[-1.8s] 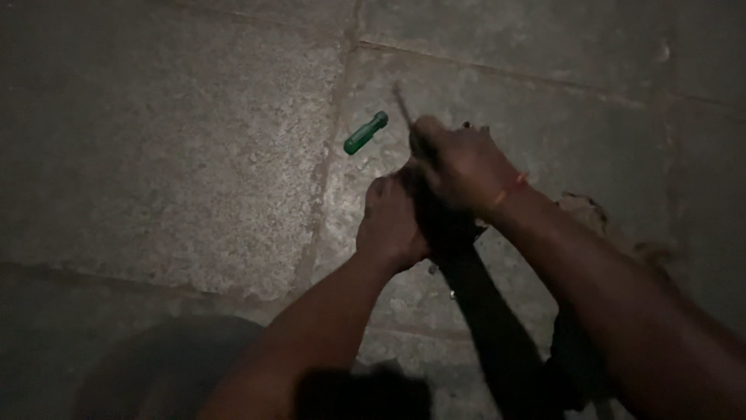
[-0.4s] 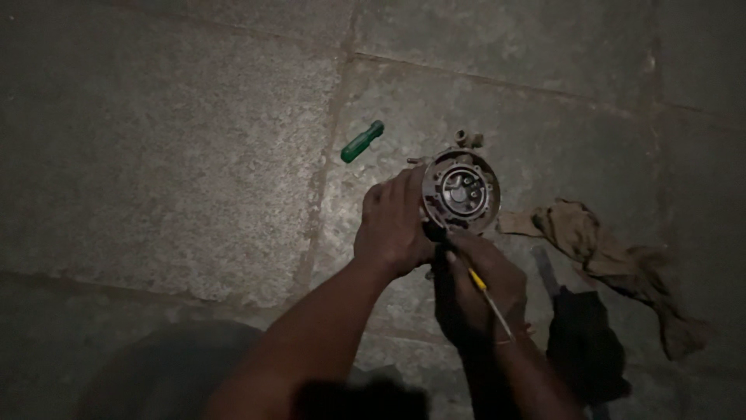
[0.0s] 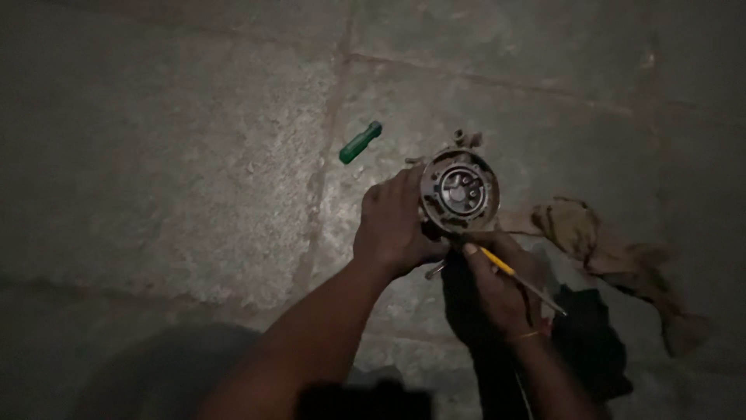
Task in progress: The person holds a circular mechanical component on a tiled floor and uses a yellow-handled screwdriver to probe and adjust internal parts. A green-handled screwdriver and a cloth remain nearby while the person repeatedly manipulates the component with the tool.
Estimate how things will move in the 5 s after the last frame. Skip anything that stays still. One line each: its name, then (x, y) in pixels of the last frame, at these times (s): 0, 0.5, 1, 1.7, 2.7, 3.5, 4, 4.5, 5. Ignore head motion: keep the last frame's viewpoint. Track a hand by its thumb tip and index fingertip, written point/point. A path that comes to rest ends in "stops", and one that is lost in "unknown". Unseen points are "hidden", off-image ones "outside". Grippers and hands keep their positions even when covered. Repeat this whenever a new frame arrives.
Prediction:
yellow-handled screwdriver: (497, 261) (486, 274) (489, 257) (490, 237) (476, 277) (500, 226) (487, 257) (446, 263) (514, 234)
left hand: (450, 247)/(417, 163) (450, 245)/(418, 160) (456, 245)/(415, 162) (448, 243)/(416, 159) (448, 246)/(411, 161) (448, 244)/(416, 163) (451, 234)/(414, 157) (420, 220)/(412, 169) (449, 242)/(417, 167)
right hand: (469, 247)/(468, 236) (462, 251)/(464, 240) (463, 244)/(462, 234) (461, 225)/(464, 224) (452, 249)/(455, 231) (465, 222)/(466, 217) (456, 240)/(451, 225) (430, 244)/(432, 229) (473, 221)/(468, 221)

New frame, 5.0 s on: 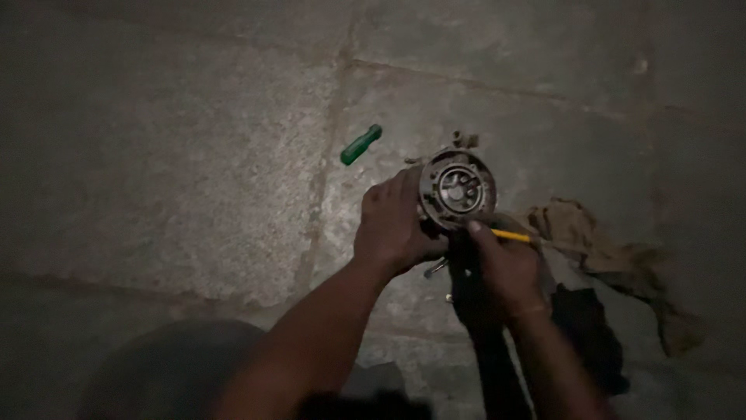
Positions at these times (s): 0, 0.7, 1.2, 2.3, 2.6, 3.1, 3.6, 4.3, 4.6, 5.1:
yellow-handled screwdriver: (512, 236) (459, 255) (515, 243) (529, 242) (525, 240) (511, 241) (527, 233) (582, 231) (531, 228) (517, 229)
left hand: (448, 243)/(416, 170) (434, 221)/(417, 162) (450, 249)/(409, 162) (452, 248)/(415, 164) (455, 247)/(414, 163) (450, 249)/(414, 169) (448, 253)/(412, 166) (443, 240)/(406, 170) (430, 233)/(398, 162) (427, 243)/(401, 167)
right hand: (472, 223)/(467, 224) (439, 236)/(443, 226) (486, 226)/(483, 222) (488, 227)/(484, 232) (487, 224)/(483, 222) (481, 226)/(478, 225) (481, 223)/(482, 229) (535, 216)/(530, 217) (491, 221)/(491, 224) (479, 226)/(478, 228)

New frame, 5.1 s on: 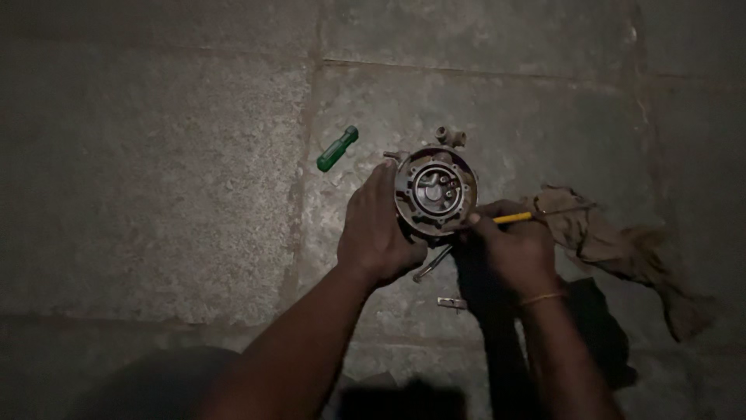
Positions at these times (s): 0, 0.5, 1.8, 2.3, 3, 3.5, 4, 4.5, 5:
yellow-handled screwdriver: (512, 218) (496, 225) (503, 222) (475, 238) (505, 224) (504, 229) (504, 235) (499, 240) (484, 233)
left hand: (420, 240)/(387, 165) (425, 241)/(388, 165) (427, 229)/(401, 155) (434, 237)/(399, 161) (431, 239)/(402, 165) (431, 238)/(404, 161) (433, 231)/(403, 162) (434, 236)/(404, 156) (433, 240)/(397, 161)
right hand: (473, 218)/(472, 219) (458, 227)/(459, 223) (467, 228)/(467, 223) (451, 232)/(449, 222) (477, 230)/(474, 226) (476, 230)/(471, 225) (473, 236)/(469, 228) (463, 237)/(459, 227) (448, 230)/(441, 228)

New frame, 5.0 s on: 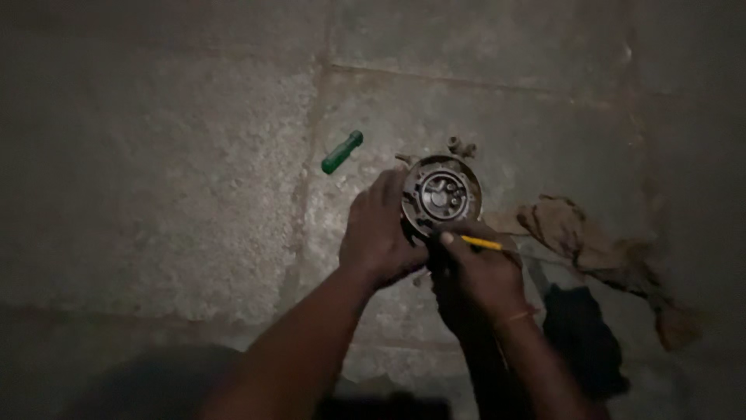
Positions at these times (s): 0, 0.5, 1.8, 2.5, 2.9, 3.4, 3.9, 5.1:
yellow-handled screwdriver: (481, 243) (471, 247) (475, 255) (457, 263) (475, 256) (482, 256) (480, 249) (472, 248)
right hand: (447, 238)/(440, 236) (438, 235)/(432, 230) (442, 239)/(438, 236) (432, 241)/(428, 234) (440, 236)/(433, 238) (448, 238)/(442, 241) (441, 240)/(433, 243) (439, 237)/(430, 233)

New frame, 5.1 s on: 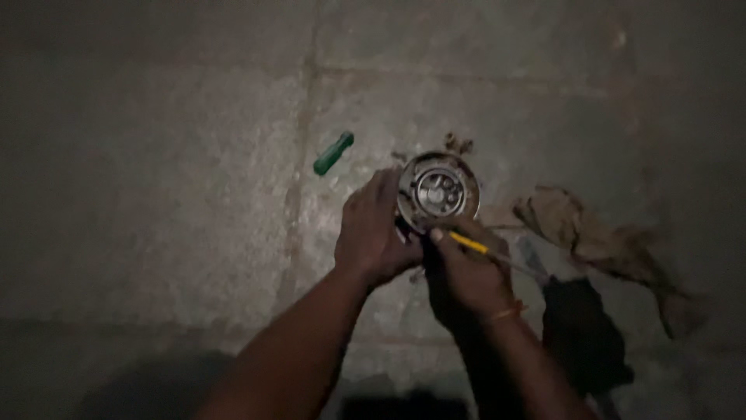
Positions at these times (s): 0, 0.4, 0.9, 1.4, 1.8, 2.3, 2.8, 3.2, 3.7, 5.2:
yellow-handled screwdriver: (469, 243) (469, 252) (463, 247) (443, 265) (418, 261) (425, 269) (451, 241) (437, 243) (443, 245) (525, 232)
left hand: (430, 242)/(395, 167) (423, 248)/(393, 167) (425, 237)/(392, 168) (417, 238)/(392, 170) (401, 223)/(398, 176) (401, 225)/(396, 166) (424, 227)/(396, 163) (411, 220)/(397, 168) (410, 225)/(392, 170) (425, 240)/(396, 160)
right hand: (435, 234)/(427, 229) (437, 238)/(431, 234) (428, 233)/(423, 229) (420, 240)/(418, 226) (406, 241)/(404, 223) (409, 242)/(403, 223) (424, 227)/(425, 216) (414, 227)/(412, 211) (413, 226)/(411, 208) (488, 226)/(489, 224)

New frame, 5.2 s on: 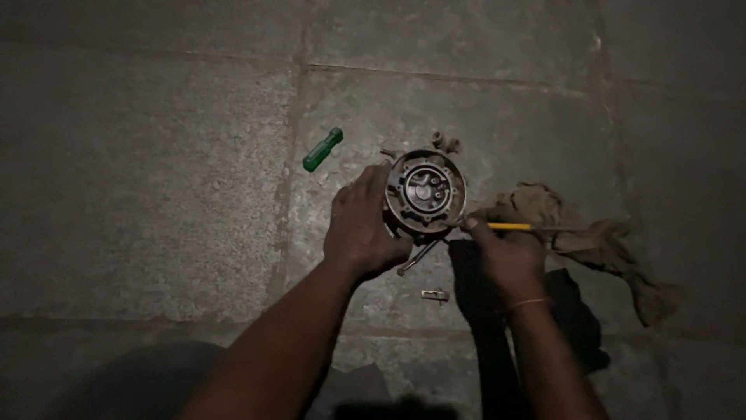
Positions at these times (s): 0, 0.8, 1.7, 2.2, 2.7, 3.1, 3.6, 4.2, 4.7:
yellow-handled screwdriver: (508, 226) (490, 236) (480, 235) (471, 232) (479, 225) (472, 245) (455, 273) (447, 261) (445, 261)
left hand: (412, 235)/(384, 157) (416, 245)/(384, 161) (417, 249)/(379, 171) (420, 246)/(381, 166) (422, 248)/(382, 162) (420, 249)/(382, 164) stops
right hand: (473, 221)/(475, 219) (451, 232)/(454, 235) (438, 234)/(445, 231) (435, 231)/(441, 225) (442, 233)/(447, 229) (438, 243)/(443, 238) (424, 251)/(428, 241) (417, 247)/(419, 237) (416, 248)/(418, 236)

